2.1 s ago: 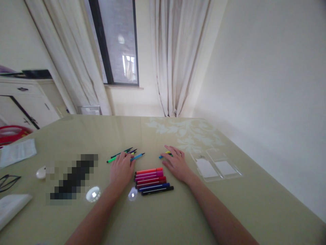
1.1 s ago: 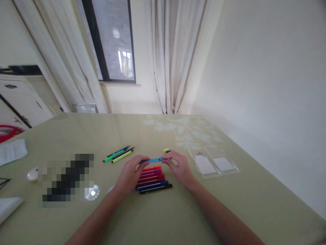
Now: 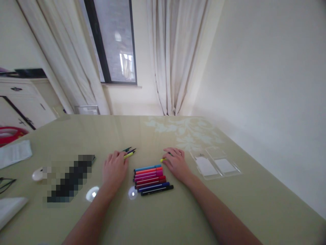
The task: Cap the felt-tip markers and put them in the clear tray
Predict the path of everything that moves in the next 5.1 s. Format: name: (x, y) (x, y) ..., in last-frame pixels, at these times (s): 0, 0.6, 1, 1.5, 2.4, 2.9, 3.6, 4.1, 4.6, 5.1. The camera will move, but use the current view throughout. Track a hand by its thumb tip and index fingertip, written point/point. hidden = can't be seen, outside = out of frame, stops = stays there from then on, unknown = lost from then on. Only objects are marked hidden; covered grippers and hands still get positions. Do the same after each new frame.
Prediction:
yellow marker: (127, 156) (143, 156) (148, 161) (155, 165) (148, 165) stops
dark green marker: (126, 150) (126, 150) (126, 150) (126, 150) (126, 150) (127, 151) (151, 157) (153, 160) (155, 162) (157, 159)
yellow cap: (162, 161) (165, 158) (164, 159) (161, 164) (156, 164) (156, 164) hidden hidden hidden hidden
dark green cap: hidden hidden hidden hidden hidden (171, 160) (170, 154) (167, 159) (166, 161) (163, 159)
left hand: (126, 157)/(127, 155) (139, 158)/(140, 158) (148, 162)/(148, 162) (150, 165)/(152, 165) (129, 155)/(131, 152) (121, 154)/(121, 153) (146, 160)/(148, 158) (149, 162)/(152, 161) (152, 165)/(157, 163) (148, 162)/(151, 160)
right hand: (164, 159)/(162, 160) (164, 158)/(164, 157) (163, 160)/(162, 159) (162, 163)/(161, 163) (173, 159)/(172, 158) (173, 160)/(171, 159) (171, 155)/(168, 155) (168, 160)/(165, 158) (168, 160)/(166, 160) (167, 159)/(165, 155)

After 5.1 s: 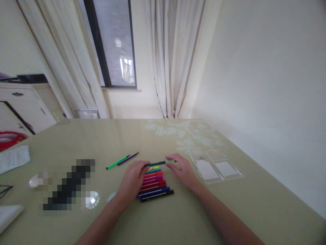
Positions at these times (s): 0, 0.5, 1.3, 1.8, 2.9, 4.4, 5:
dark green marker: (155, 164) (145, 166) stops
bright green marker: (117, 163) (117, 163) (124, 160) (129, 152) (153, 161) (151, 170) (143, 167)
dark green cap: (162, 163) (154, 165) (154, 165) (154, 165) hidden hidden hidden
bright green cap: (170, 159) (170, 159) (170, 159) (170, 158) (171, 159) (165, 167) (154, 166)
left hand: (147, 166)/(151, 164) (139, 164)/(143, 166) (117, 160)/(119, 162) (122, 158)/(126, 155) (146, 164)/(151, 161) (154, 171)/(155, 169) (145, 167)/(145, 166)
right hand: (167, 162)/(165, 158) (172, 161)/(169, 157) (172, 159)/(170, 159) (170, 158)/(170, 158) (172, 159)/(170, 157) (166, 168)/(165, 166) (172, 160)/(170, 154)

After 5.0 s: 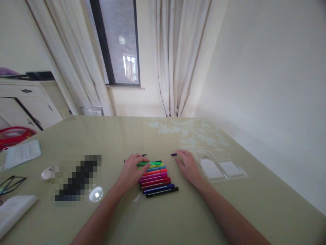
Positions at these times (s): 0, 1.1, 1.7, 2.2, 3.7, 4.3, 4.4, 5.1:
bright green marker: (149, 163) (148, 166) (148, 166) hidden (134, 169) (127, 158) (126, 156) (124, 158)
dark purple marker: (135, 157) (156, 159) (161, 164) (155, 168) hidden hidden hidden hidden
black marker: (162, 193) (162, 193) (162, 193) (162, 193) (163, 172) (151, 159) stops
pink marker: (154, 176) (154, 176) (154, 176) (154, 176) (158, 184) (148, 167) (148, 166) (146, 171)
orange marker: (155, 172) (155, 172) (155, 172) (155, 172) (158, 177) (148, 162) (148, 160) (146, 163)
dark purple cap: (174, 154) (172, 157) (170, 162) hidden hidden hidden hidden hidden
left hand: (150, 163)/(150, 162) (150, 161)/(151, 159) (152, 163)/(154, 163) (153, 165)/(153, 164) (166, 162)/(153, 149) (152, 152)/(145, 143) (151, 151)/(145, 142) (150, 150)/(143, 141)
right hand: (176, 158)/(174, 152) (173, 158)/(172, 157) (172, 161)/(170, 161) (172, 157)/(170, 155) stops

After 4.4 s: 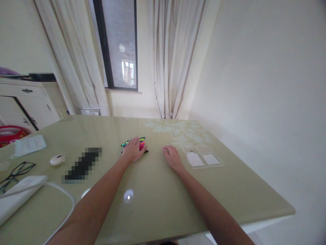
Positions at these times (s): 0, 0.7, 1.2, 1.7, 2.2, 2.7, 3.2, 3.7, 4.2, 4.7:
black marker: (145, 152) (144, 152) (143, 153) (143, 153) (143, 153) (157, 156) (156, 159) (154, 159) stops
pink marker: (142, 147) (141, 146) (132, 142) stops
orange marker: (142, 144) (141, 143) (133, 142) stops
clear plastic tray: (203, 157) (203, 157) (203, 157) (200, 159) (171, 160) stops
left hand: (146, 147)/(140, 140) (145, 146)/(138, 139) (144, 147)/(137, 140) (140, 146)/(139, 142) (143, 153)/(142, 154) (155, 150)/(154, 146) (156, 151)/(152, 146) (155, 150)/(153, 147) (155, 152)/(153, 147) (154, 153)/(154, 148)
right hand: (164, 149)/(162, 149) (164, 150)/(162, 150) (170, 148)/(167, 145) (198, 152)/(196, 153) (171, 156)/(169, 154) (159, 156)/(157, 152) (157, 161)/(156, 152) (155, 163)/(155, 154) (155, 165)/(155, 156) (154, 166)/(154, 158)

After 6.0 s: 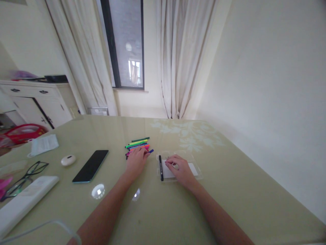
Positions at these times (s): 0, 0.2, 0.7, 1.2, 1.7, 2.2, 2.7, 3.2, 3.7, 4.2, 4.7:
dark blue marker: (150, 152) (159, 158) (163, 162) (164, 163) (165, 167) stops
maroon marker: (135, 156) (135, 156) (135, 156) (135, 156) (135, 156) (135, 156) (146, 154) (157, 158) (164, 160) (168, 162) (169, 170)
left hand: (149, 153)/(149, 155) (156, 150)/(156, 147) (162, 154)/(158, 149) (162, 155)/(160, 149) (163, 162)/(166, 156) (163, 163)/(166, 162) (145, 156)/(146, 157) (156, 148)/(154, 142) (162, 153)/(159, 148) (165, 159)/(164, 150) (166, 166)/(169, 160)
right hand: (166, 162)/(165, 165) (164, 163)/(162, 159) (162, 168)/(162, 160) (163, 168)/(163, 160) (163, 168)/(163, 164) (163, 169)/(164, 170) (165, 163)/(165, 165) (164, 162)/(163, 163) (164, 164)/(164, 160) (166, 163)/(168, 158) (168, 168)/(166, 167)

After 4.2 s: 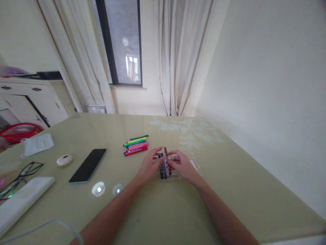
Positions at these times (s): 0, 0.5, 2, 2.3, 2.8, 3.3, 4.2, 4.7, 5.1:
maroon marker: (168, 161) (169, 169) stops
red marker: (136, 152) (136, 152) (164, 157) (164, 157) (171, 159) (171, 166) stops
magenta marker: (135, 150) (135, 150) (135, 150) (135, 150) (135, 150) (135, 150) (143, 153) (149, 158) (161, 153)
left hand: (164, 157)/(163, 148) (165, 164)/(168, 158) (161, 150)/(161, 149) (163, 152)/(162, 153) (163, 159)/(165, 155) (165, 166)/(172, 163) (139, 151)/(139, 152) (145, 157)/(144, 159) (157, 154)/(157, 156)
right hand: (166, 161)/(167, 156) (167, 166)/(165, 165) (167, 157)/(166, 159) (165, 163)/(165, 156) (168, 159)/(171, 155) (170, 165)/(170, 167) (172, 158)/(170, 159) (171, 157)/(170, 159) (169, 155)/(167, 157)

